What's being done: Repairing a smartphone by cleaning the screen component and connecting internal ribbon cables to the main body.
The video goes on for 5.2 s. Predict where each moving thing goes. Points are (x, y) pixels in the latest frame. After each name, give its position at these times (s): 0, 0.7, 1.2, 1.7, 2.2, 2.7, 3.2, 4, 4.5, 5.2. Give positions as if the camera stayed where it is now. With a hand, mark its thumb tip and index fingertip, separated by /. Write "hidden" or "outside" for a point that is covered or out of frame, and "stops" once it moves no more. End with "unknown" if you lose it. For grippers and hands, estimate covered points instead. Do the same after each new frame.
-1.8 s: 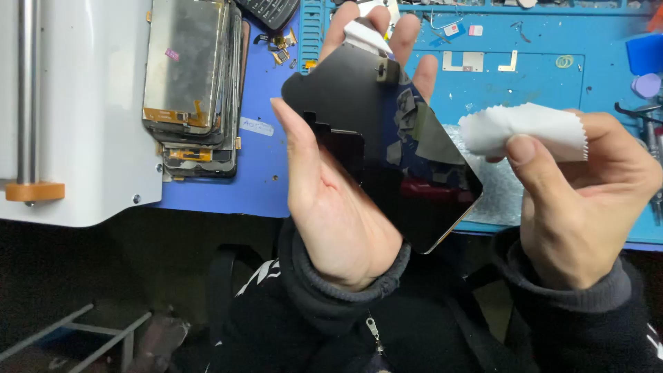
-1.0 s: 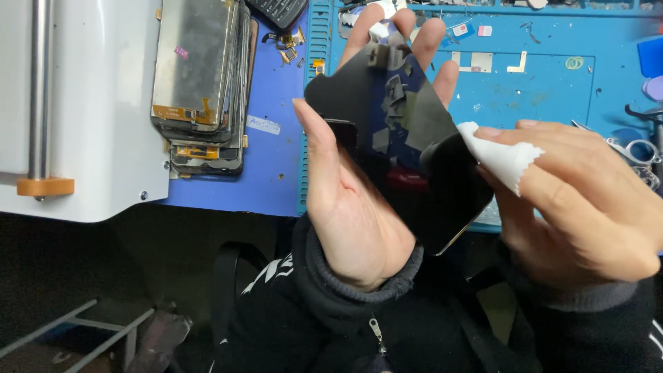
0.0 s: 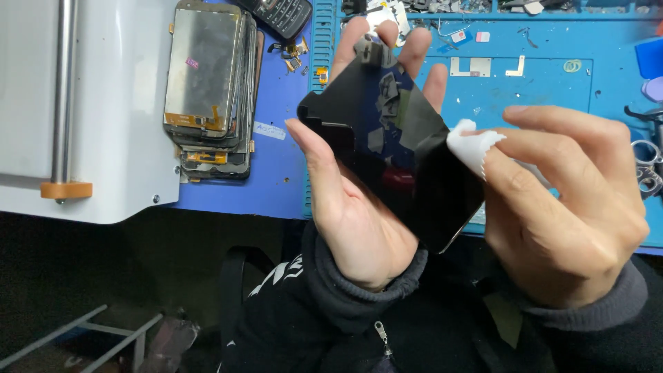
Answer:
black phone screen panel: (396, 145) (399, 146) (366, 133) (369, 132) (379, 129) (384, 135) (376, 134) (360, 131) (366, 111) (384, 136)
white cleaning cloth: (473, 145) (466, 140) (539, 175) (594, 154) (546, 145) (450, 143) (440, 140) hidden hidden outside
left hand: (279, 125)/(359, 50) (287, 127)/(368, 50) (242, 119)/(320, 37) (255, 108)/(317, 20) (264, 103)/(339, 34) (275, 138)/(348, 53) (264, 139)/(334, 49) (235, 113)/(311, 33) (263, 102)/(315, 37) (295, 106)/(357, 42)
right hand: (489, 151)/(481, 141) (489, 150)/(476, 139) (559, 199)/(557, 177) (630, 158)/(608, 144) (554, 164)/(557, 129) (488, 171)/(461, 149) (483, 175)/(443, 137) unknown

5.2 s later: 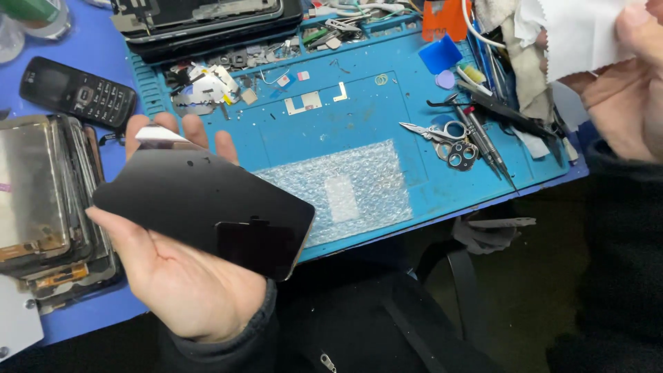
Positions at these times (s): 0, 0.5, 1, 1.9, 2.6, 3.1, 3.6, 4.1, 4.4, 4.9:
black phone screen panel: (205, 203) (232, 225) (252, 242) (314, 211) (342, 195) (281, 226) (304, 225) (319, 224) (327, 225) (373, 178)
white cleaning cloth: (575, 33) outside (495, 36) stops
left hand: (85, 216)/(139, 137) (103, 221)/(170, 134) (122, 238)/(183, 134) outside/(60, 282) (242, 199)/(239, 163) (293, 281)/(207, 158) (304, 291)/(203, 168) (292, 306)/(175, 185) (282, 308)/(130, 190) (262, 283)/(143, 189)
right hand: (630, 28)/(580, 13) outside (410, 206)/(381, 172) (363, 270)/(350, 169) (426, 142)/(334, 169) (435, 176)/(366, 148) (372, 259)/(326, 166) (384, 248)/(353, 165) (399, 248)/(370, 156) (430, 225)/(388, 149)

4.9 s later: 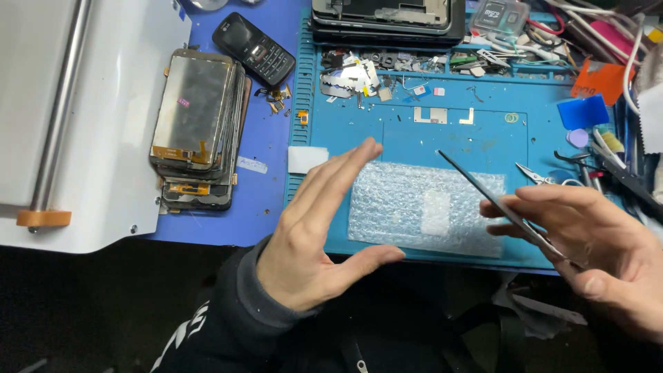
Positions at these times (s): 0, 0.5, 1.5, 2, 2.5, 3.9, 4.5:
black phone screen panel: (504, 209) (454, 210) (447, 269) (452, 261) (447, 233) (445, 215) (449, 206)
left hand: (398, 253)/(363, 142) (335, 206)/(317, 172) (396, 342)/(422, 175) (390, 307)/(414, 225) (400, 216)/(411, 187) (354, 224)/(352, 191) (361, 228)/(359, 191)
right hand: (554, 270)/(526, 190) (485, 261)/(507, 175) (497, 261)/(492, 319) (495, 268)/(486, 321) (459, 278)/(473, 168) (466, 260)/(466, 189) (479, 242)/(472, 190)

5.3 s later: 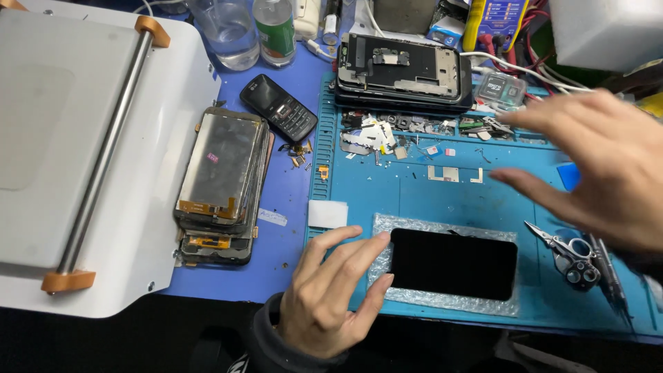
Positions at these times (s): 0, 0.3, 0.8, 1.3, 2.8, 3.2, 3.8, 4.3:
screen frame with metal backplate: (399, 66) (399, 66) (379, 52) (379, 56) (396, 39) (395, 45) (393, 63) (395, 66)
left hand: (382, 276)/(380, 235) (387, 275)/(384, 238) (407, 278)/(403, 250) (411, 281)/(407, 251) stops
right hand: (499, 181)/(506, 114) (406, 98)/(392, 6) (374, 89)/(342, 13) (372, 88)/(343, 19) (388, 80)/(372, 18) (383, 88)/(360, 25) (386, 94)/(361, 36) (401, 100)/(379, 36)

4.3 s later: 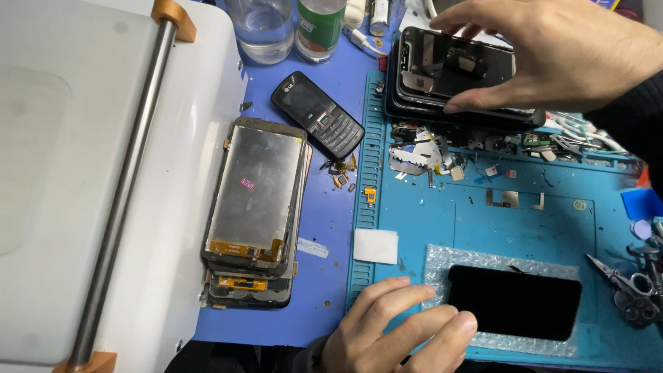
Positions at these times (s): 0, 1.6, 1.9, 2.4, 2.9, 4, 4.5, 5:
screen frame with metal backplate: (459, 65) (514, 59) (581, 160) (616, 299) outside outside (576, 347) (526, 102)
white phone body with battery: hidden (502, 99) (572, 204) (604, 350) outside outside outside outside
left hand: (465, 340)/(466, 314) (454, 327)/(460, 311) (454, 337)/(462, 308) outside/(497, 298) outside/(557, 322) outside/(541, 314) outside/(576, 372) outside/(523, 323)
right hand: (459, 109)/(444, 23) (520, 120)/(535, 22) (579, 218)/(599, 114) (621, 358)/(661, 240) outside/(609, 345) outside/(577, 303) outside/(603, 282) (558, 163)/(587, 130)

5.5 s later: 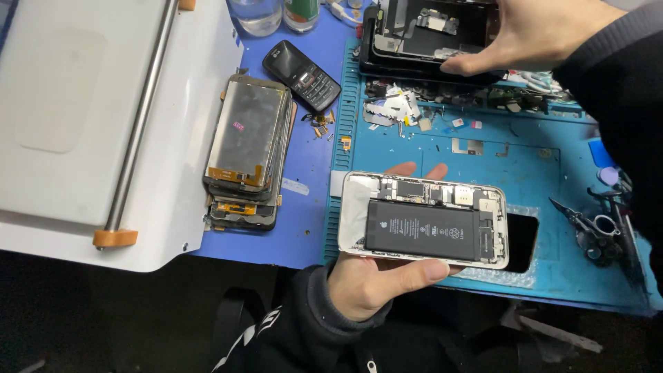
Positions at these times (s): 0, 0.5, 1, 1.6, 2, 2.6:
black phone screen panel: (520, 242) (520, 242) (520, 242) (520, 242) (520, 242) (467, 216)
white phone body with battery: (423, 221) (402, 223) (330, 257) (352, 273) (351, 275) (354, 278)
left hand: (439, 270)/(416, 168) (407, 271)/(389, 168) (321, 290)/(310, 204) (347, 311)/(325, 224) (347, 315)/(330, 228) (352, 319)/(342, 234)
right hand: (457, 69)/(470, 22) (467, 73)/(477, 46) (539, 226)/(537, 160) (512, 261)/(512, 197) (501, 259)/(488, 203) (499, 263)/(480, 196)

